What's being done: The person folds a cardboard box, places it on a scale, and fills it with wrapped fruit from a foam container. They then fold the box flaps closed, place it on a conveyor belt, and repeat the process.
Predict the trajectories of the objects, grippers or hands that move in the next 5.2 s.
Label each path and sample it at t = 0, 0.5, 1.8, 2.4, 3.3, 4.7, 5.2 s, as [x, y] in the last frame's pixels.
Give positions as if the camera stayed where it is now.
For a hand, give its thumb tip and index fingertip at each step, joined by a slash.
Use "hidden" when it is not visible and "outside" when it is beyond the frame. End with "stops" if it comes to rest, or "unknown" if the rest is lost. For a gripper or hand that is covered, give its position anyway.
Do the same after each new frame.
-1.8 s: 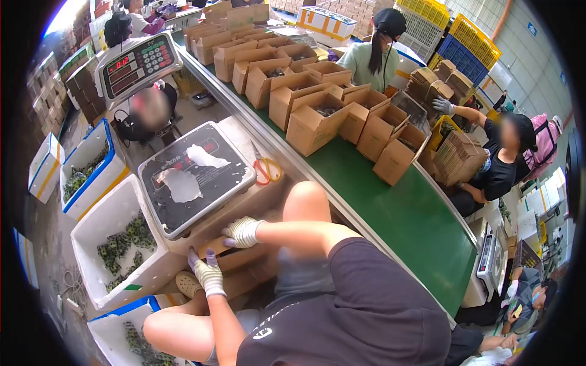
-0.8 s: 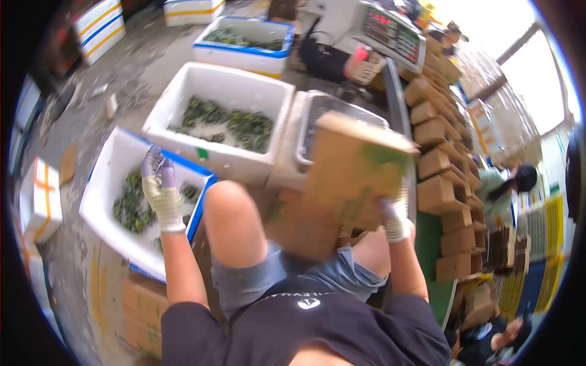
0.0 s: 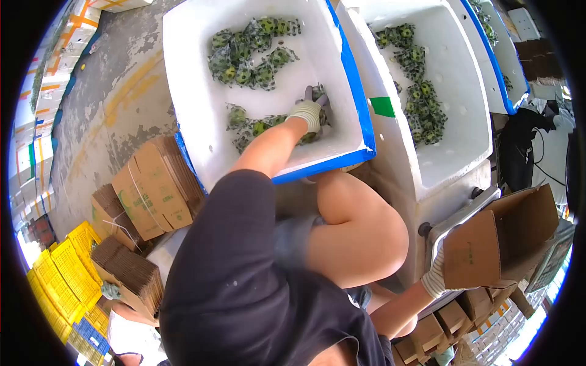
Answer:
brown cardboard box with green print: [498, 240] [485, 217] [467, 273] [466, 256] [466, 288] [446, 292] [482, 288]
handful of wrapped green fruit: [318, 102] [323, 117] hidden hidden hidden hidden hidden
handful of wrapped green fruit: [267, 126] [267, 126] hidden hidden [271, 143] hidden hidden
left hand: [318, 130]/[326, 99] [321, 128]/[319, 110] [286, 143]/[294, 121] [287, 145]/[293, 127] [285, 146]/[276, 128] [433, 351]/[462, 343] [450, 355]/[484, 347]
right hand: [486, 274]/[494, 239] [473, 261]/[476, 233] [461, 307]/[469, 278] [459, 299]/[464, 265] [454, 272]/[449, 247] [427, 320]/[439, 294] [453, 303]/[459, 287]

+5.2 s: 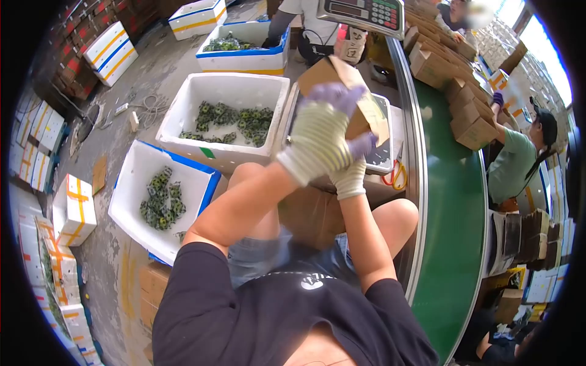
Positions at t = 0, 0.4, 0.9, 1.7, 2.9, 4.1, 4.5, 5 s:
brown cardboard box with green print: [346, 102] [344, 111] [350, 111] [327, 113] [311, 106] [332, 106] [358, 115] [346, 120]
left hand: [370, 136]/[353, 82] [332, 86]/[305, 64] [332, 96]/[324, 64] [294, 103]/[290, 80] [277, 94]/[276, 81] [316, 101]/[322, 83] [329, 130]/[341, 120] [187, 202]/[176, 198]
right hand: [353, 138]/[343, 130] [344, 147]/[336, 141] [335, 142]/[337, 131] [303, 139]/[300, 137] [337, 111]/[329, 109] [336, 136]/[335, 130] [380, 90]/[379, 78] [381, 92]/[376, 87]

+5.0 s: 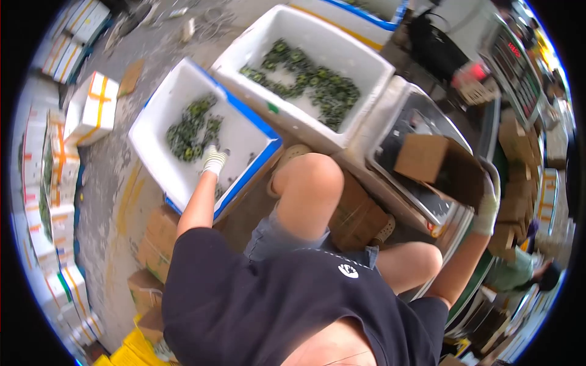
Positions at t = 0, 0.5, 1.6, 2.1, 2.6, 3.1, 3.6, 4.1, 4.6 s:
brown cardboard box with green print: [441, 169] [441, 169] [441, 177] [444, 180] [447, 181] [452, 174] stops
handful of wrapped green fruit: hidden hidden [224, 189] [229, 168] [396, 141] [439, 163] stops
left hand: [227, 151]/[214, 140] [239, 184]/[232, 172] [245, 184]/[239, 187] [226, 150]/[234, 156] [458, 221]/[481, 149] [463, 196]/[478, 177] [396, 93]/[392, 79] [389, 96]/[387, 85] [397, 109]/[395, 92]
right hand: [487, 175]/[484, 162] [484, 180]/[485, 171] [489, 197]/[494, 177] [498, 204]/[504, 189] [487, 198]/[495, 183] [489, 195]/[495, 179] [503, 221]/[504, 206] [502, 220]/[504, 208] [494, 211]/[493, 196]

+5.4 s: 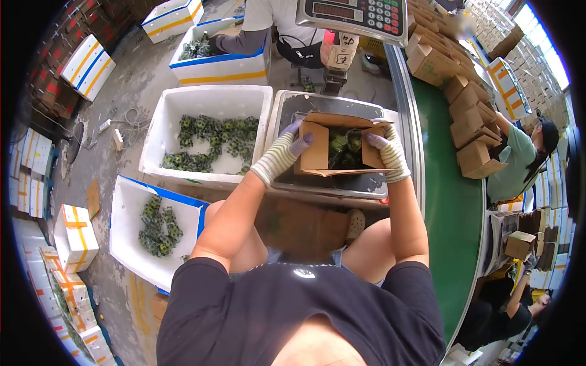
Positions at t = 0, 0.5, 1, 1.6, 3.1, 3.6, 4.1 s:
left hand: [316, 138]/[310, 120] [308, 142]/[308, 119] [296, 137]/[300, 115] [300, 136]/[299, 113] [280, 115]/[283, 102] [307, 175]/[326, 158] [287, 130]/[285, 117]
right hand: [369, 137]/[372, 122] [426, 137]/[410, 113] [409, 135]/[396, 123] [414, 54]/[407, 51] [439, 156]/[432, 145] [467, 153]/[459, 136] [399, 157]/[401, 134]

